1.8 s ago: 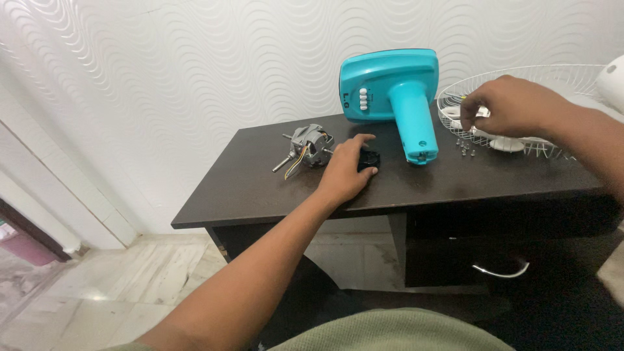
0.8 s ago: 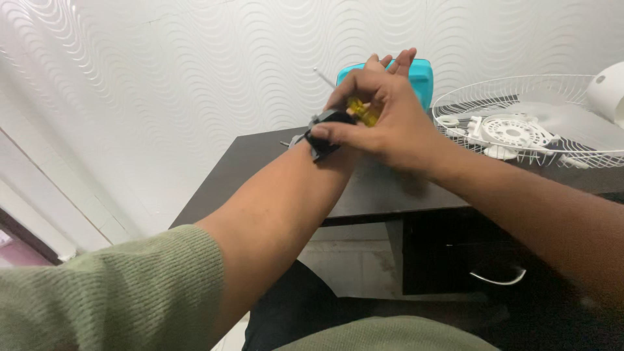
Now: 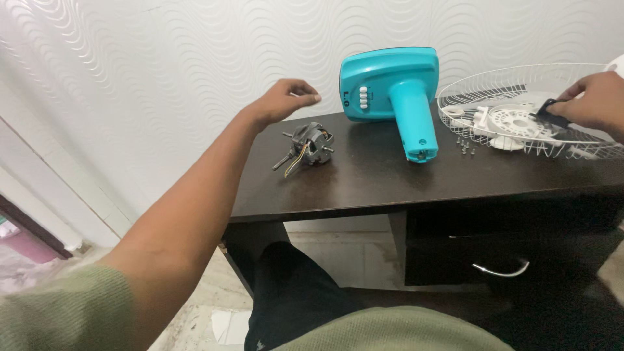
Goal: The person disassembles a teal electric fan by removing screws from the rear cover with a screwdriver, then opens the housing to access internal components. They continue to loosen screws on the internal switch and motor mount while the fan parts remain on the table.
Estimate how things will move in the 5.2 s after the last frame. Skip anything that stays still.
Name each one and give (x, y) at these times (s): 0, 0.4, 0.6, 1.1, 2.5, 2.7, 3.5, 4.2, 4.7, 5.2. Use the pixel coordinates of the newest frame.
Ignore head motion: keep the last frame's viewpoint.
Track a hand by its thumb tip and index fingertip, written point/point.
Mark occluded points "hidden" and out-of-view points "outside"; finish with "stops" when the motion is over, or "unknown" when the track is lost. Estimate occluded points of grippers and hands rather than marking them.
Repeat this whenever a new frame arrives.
grey metal fan motor: (311, 143) (313, 144) (312, 143) (307, 146) (310, 126) (309, 125) (308, 133) (306, 135) (364, 91) (523, 45)
black plastic motor mount: (553, 114) (560, 126) (566, 121) stops
yellow-handled screwdriver: hidden hidden hidden (378, 138) (367, 146) (368, 145) (366, 152) (358, 141) (403, 14) hidden
left hand: (320, 98)/(318, 96) (317, 168)/(323, 115) (318, 170)/(323, 118) (289, 128)/(291, 120) (320, 150)/(289, 97) (318, 143)/(288, 97) (316, 146)/(300, 106) (324, 155)/(298, 115) (385, 123)/(351, 71) (512, 93)/outside
right hand: (556, 113)/(568, 108) (543, 110)/(569, 96) (536, 74)/(550, 64) (359, 148)/(358, 139) (352, 154)/(350, 134) (351, 153)/(350, 135) (350, 157)/(351, 150) (361, 152)/(348, 145) (403, 106)/(374, 43) (526, 85)/(537, 17)

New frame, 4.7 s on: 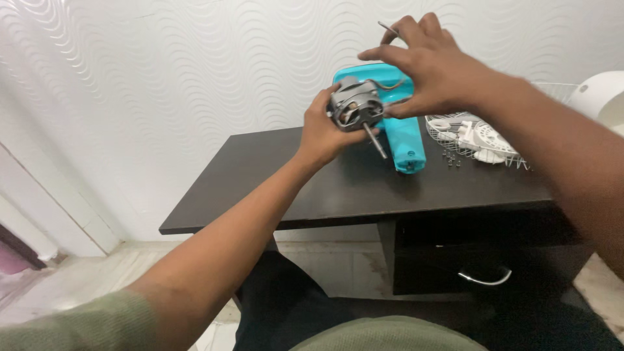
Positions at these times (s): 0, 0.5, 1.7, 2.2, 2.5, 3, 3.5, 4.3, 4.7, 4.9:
teal fan base with black bottom: (398, 112) (398, 112) (390, 95) (374, 97) (364, 103) (353, 107) (342, 116) (318, 124) (312, 118) (322, 117)
grey metal fan motor: (356, 105) (501, 63) (585, 106) (576, 111) (578, 120) (585, 119) stops
yellow-handled screwdriver: (392, 31) hidden hidden hidden hidden hidden (396, 150) (397, 142) (394, 144) (392, 145)
left hand: (376, 133)/(343, 83) (494, 106)/outside (420, 161)/(417, 148) (409, 170)/(405, 148) (407, 169)/(401, 151) (402, 173)/(395, 155) (399, 186)/(385, 166) (289, 181)/(290, 128) (260, 141)/(278, 123) (272, 129)/(287, 121)
right hand: (393, 118)/(365, 58) (507, 98)/(516, 36) (552, 117)/(606, 102) (547, 129)/(583, 123) (562, 116)/(606, 103) (422, 114)/(422, 90) (396, 151)/(390, 142) (401, 144)/(394, 136) (396, 144)/(389, 139) (395, 146)/(387, 142)

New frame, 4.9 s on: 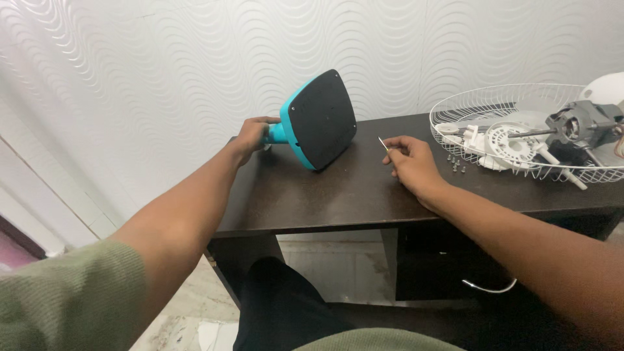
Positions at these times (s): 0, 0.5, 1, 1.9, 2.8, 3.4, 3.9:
teal fan base with black bottom: (317, 120) (334, 135) (346, 128) (329, 121) (347, 110) stops
yellow-handled screwdriver: (386, 149) (384, 148) (391, 147) (389, 144) (367, 162) (367, 162) (379, 162)
left hand: (266, 131)/(282, 124) (298, 115)/(305, 123) (314, 135)/(300, 136) (288, 120)/(286, 117) (340, 122)/(322, 110) (346, 131)/(334, 118) (347, 131)/(335, 119)
right hand: (390, 150)/(382, 146) (384, 152)/(378, 135) (395, 148)/(384, 137) (387, 145)/(383, 134) (369, 162)/(369, 160) stops

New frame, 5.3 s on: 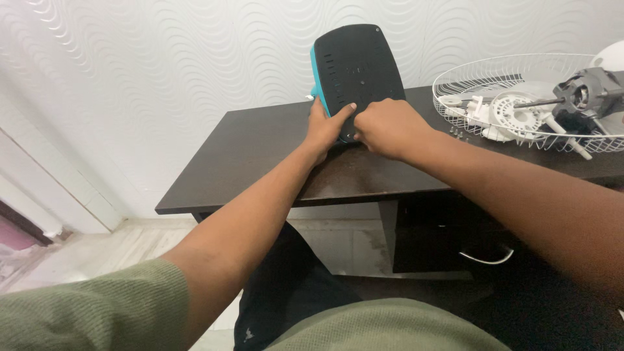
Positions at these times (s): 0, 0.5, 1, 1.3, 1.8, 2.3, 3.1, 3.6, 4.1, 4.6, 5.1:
yellow-handled screwdriver: hidden (371, 133) (380, 138) (381, 140) (370, 151) (368, 147) (382, 138) stops
left hand: (352, 106)/(339, 95) (351, 105)/(339, 95) (351, 107)/(348, 104) stops
right hand: (366, 141)/(370, 136) (360, 133)/(369, 126) (369, 142)/(368, 136) (367, 139)/(374, 136) (365, 137)/(375, 138) (361, 154)/(363, 145) (374, 142)/(372, 133) (377, 142)/(373, 134) (370, 138)/(378, 137) stops

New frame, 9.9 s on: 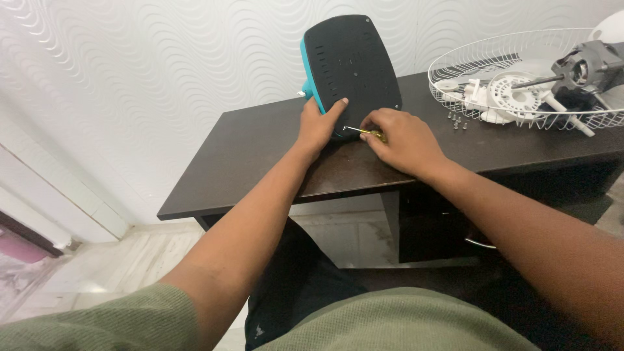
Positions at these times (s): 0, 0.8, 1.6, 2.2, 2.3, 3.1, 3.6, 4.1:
teal fan base with black bottom: (350, 74) (360, 75) (339, 74) (328, 75) (327, 74) (327, 75) (328, 73) (350, 81)
yellow-handled screwdriver: (372, 134) (373, 130) (415, 102) (427, 95) (423, 96) (405, 106) (405, 103) (391, 115)
small silver screw: (345, 128) (357, 137) (371, 121) (403, 113) (403, 112) hidden hidden hidden
left hand: (343, 100)/(339, 98) (350, 99)/(350, 103) (315, 88)/(310, 97) (301, 85)/(292, 96) (301, 87)/(294, 96) (301, 87)/(292, 98) (301, 85)/(286, 92) (331, 89)/(316, 83)
right hand: (365, 136)/(368, 130) (359, 140)/(366, 130) (375, 120)/(382, 118) (406, 111)/(409, 108) (405, 112)/(407, 109) (403, 118)/(406, 115) (400, 107)/(408, 87) (389, 117)/(388, 111)

